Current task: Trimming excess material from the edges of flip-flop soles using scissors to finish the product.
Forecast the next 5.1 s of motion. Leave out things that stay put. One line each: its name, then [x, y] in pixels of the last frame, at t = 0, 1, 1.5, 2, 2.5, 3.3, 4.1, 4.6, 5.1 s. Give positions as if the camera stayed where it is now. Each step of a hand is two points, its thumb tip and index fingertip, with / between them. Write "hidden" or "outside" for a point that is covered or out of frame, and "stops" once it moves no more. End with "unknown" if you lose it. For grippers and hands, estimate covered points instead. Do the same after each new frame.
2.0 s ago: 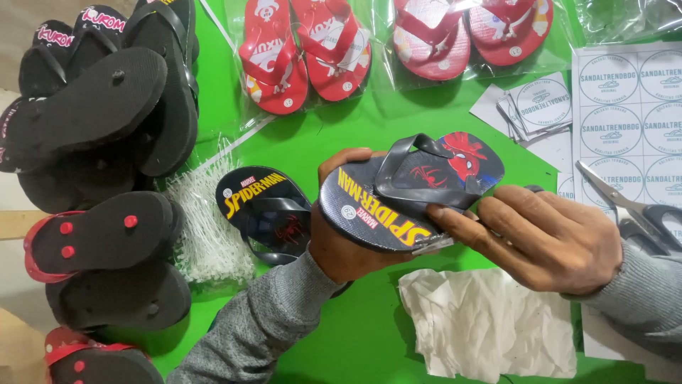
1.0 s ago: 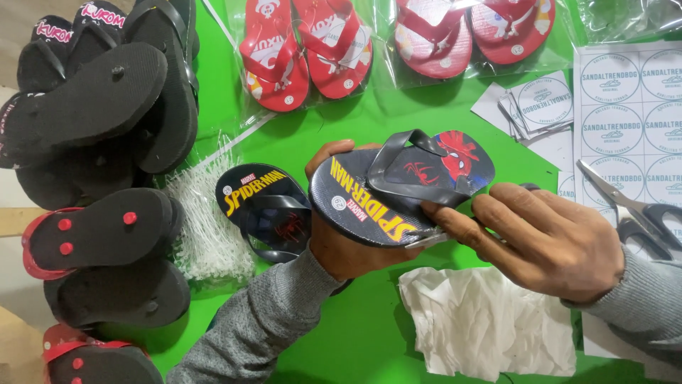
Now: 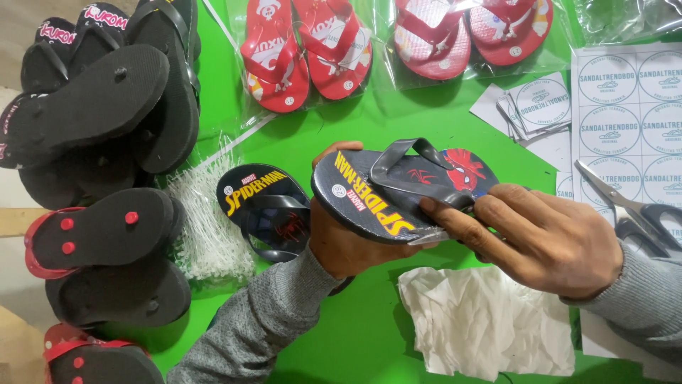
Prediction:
small black-handled scissors: [439, 238] [439, 239] [449, 235] [448, 237] [444, 244] [443, 249] [442, 250] stops
left hand: [423, 249]/[361, 149] [434, 247]/[377, 153] [422, 249]/[354, 154] [428, 249]/[373, 162] [429, 255]/[368, 159] [425, 259]/[362, 158] [430, 260]/[367, 162] [432, 256]/[374, 162] [432, 255]/[380, 164]
right hand: [465, 221]/[443, 205] [464, 226]/[445, 211] [447, 228]/[441, 203] [459, 231]/[432, 206] [454, 241]/[435, 209] [439, 244]/[431, 213] [448, 251]/[431, 217] [456, 233]/[428, 214] [460, 233]/[429, 218]

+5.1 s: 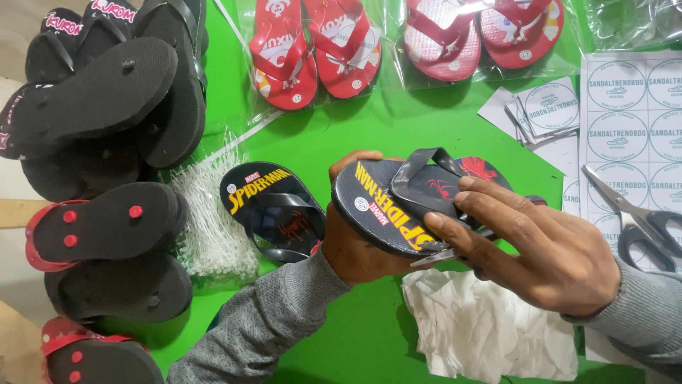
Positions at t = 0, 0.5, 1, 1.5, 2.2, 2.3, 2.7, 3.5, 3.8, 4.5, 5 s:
small black-handled scissors: [448, 255] [446, 255] [443, 257] [442, 262] [441, 261] [441, 261] [441, 262] [439, 262] [438, 263] [436, 265] [433, 267]
left hand: [438, 257]/[389, 165] [433, 264]/[373, 162] [438, 256]/[372, 163] [432, 260]/[376, 165] [438, 253]/[374, 165] [439, 251]/[371, 163] [441, 244]/[373, 161] [441, 246]/[375, 162] [444, 243]/[371, 164] [441, 234]/[373, 172] [436, 223]/[374, 176]
right hand: [469, 235]/[437, 220] [468, 233]/[440, 220] [465, 229]/[437, 221] [455, 232]/[434, 225] [460, 231]/[433, 225] [460, 228]/[433, 225] [456, 236]/[434, 225] [460, 235]/[430, 225] [454, 231]/[430, 228] [443, 232]/[425, 230] [445, 226]/[423, 231]

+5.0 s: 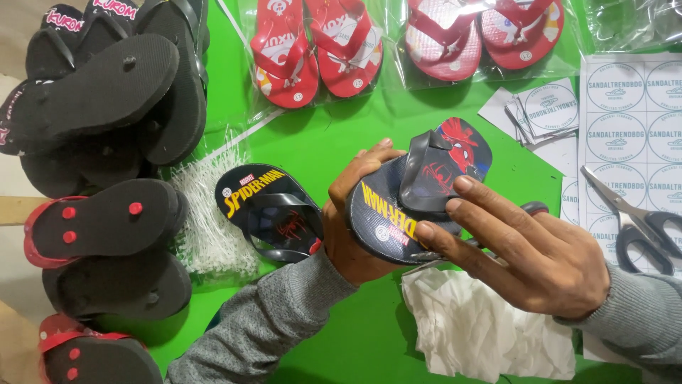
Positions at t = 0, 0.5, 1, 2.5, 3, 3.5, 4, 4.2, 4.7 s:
black Spider-Man flip-flop: [420, 192] [419, 190] [417, 188] [420, 185] [407, 172] [415, 181] [415, 174] [416, 170] [412, 175]
small black-handled scissors: [435, 263] [434, 260] [432, 259] [429, 261] [488, 236] [495, 220] [515, 206] [515, 205] [500, 223]
left hand: [438, 220]/[376, 172] [435, 218]/[387, 163] [422, 211]/[396, 167] [428, 216]/[386, 176] [390, 211]/[351, 143] [420, 248]/[358, 145] [409, 219]/[368, 138] [406, 211]/[372, 134] [366, 200]/[364, 130]
right hand: [446, 224]/[425, 227] [445, 227]/[424, 225] [446, 228]/[425, 226] [449, 239]/[423, 229] [451, 230]/[475, 193] [474, 225]/[481, 177] [494, 191]/[506, 162] [491, 194]/[506, 166] [486, 218]/[485, 179]

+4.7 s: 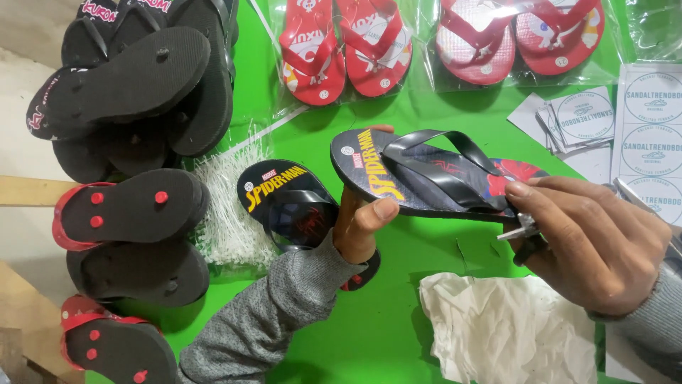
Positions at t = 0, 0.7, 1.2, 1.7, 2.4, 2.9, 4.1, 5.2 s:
black Spider-Man flip-flop: [439, 178] [446, 182] [448, 187] [448, 186] [451, 188] [395, 137] [393, 136] [409, 157]
small black-handled scissors: [529, 231] [488, 234] [484, 228] [478, 228] [477, 231] [539, 205] [542, 200] [526, 213]
left hand: [391, 201]/[390, 130] [423, 216]/[394, 137] [426, 217]/[402, 139] [427, 215]/[402, 140] [432, 220]/[405, 138] [354, 146]/[340, 121] [343, 119]/[332, 88] [419, 199]/[379, 101]
right hand: [514, 226]/[515, 185] [486, 222]/[473, 196] [482, 229]/[466, 191] [496, 228]/[469, 199] [490, 229]/[468, 200] [509, 221]/[517, 170] [504, 224]/[514, 173] [493, 229]/[506, 185]

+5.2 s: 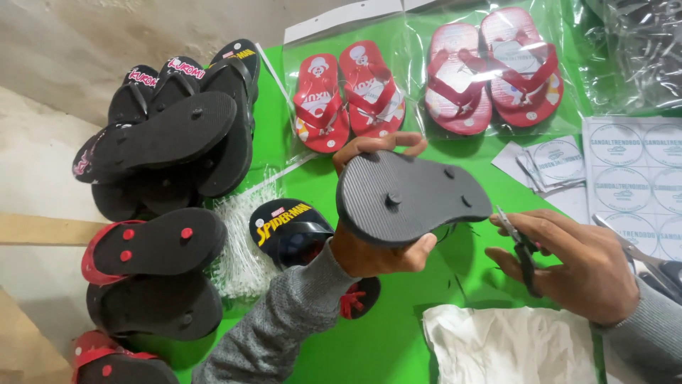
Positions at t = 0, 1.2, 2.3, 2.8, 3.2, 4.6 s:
black Spider-Man flip-flop: [410, 195] [418, 202] [421, 169] [416, 196] [408, 194] [397, 183]
small black-handled scissors: [519, 245] [531, 258] [524, 241] [534, 253] [516, 256] [494, 249]
left hand: [420, 231]/[384, 151] [416, 228]/[394, 145] [422, 197]/[413, 182] [418, 213]/[401, 163] [417, 212]/[399, 148] [410, 206]/[390, 154]
right hand: [491, 260]/[499, 220] [503, 260]/[510, 232] [493, 258]/[503, 219] [498, 262]/[508, 240] [502, 246]/[504, 236] [481, 263]/[481, 222]

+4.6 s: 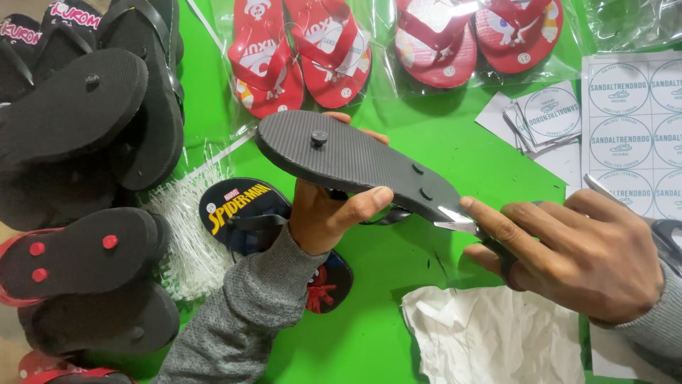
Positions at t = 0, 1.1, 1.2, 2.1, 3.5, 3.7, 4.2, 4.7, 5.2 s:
black Spider-Man flip-flop: [362, 164] [361, 165] [361, 164] [367, 167] [383, 178] [372, 169] [388, 156] [367, 143] [370, 139]
small black-handled scissors: [480, 231] [479, 233] [480, 232] [479, 229] [477, 238] [484, 238] [488, 251] [485, 242] [484, 241]
left hand: [381, 192]/[352, 126] [382, 191]/[352, 128] [383, 190]/[353, 128] [391, 197]/[356, 129] [409, 230]/[377, 135] [391, 202]/[364, 120] [427, 237]/[408, 133] [403, 199]/[405, 150] [407, 199]/[413, 162]
right hand: [465, 248]/[464, 201] [475, 238]/[466, 203] [471, 241]/[464, 203] [476, 240]/[466, 200] [463, 250]/[463, 204] [468, 254]/[466, 208] [491, 249]/[471, 216] [457, 259]/[478, 215] [470, 245]/[480, 210]

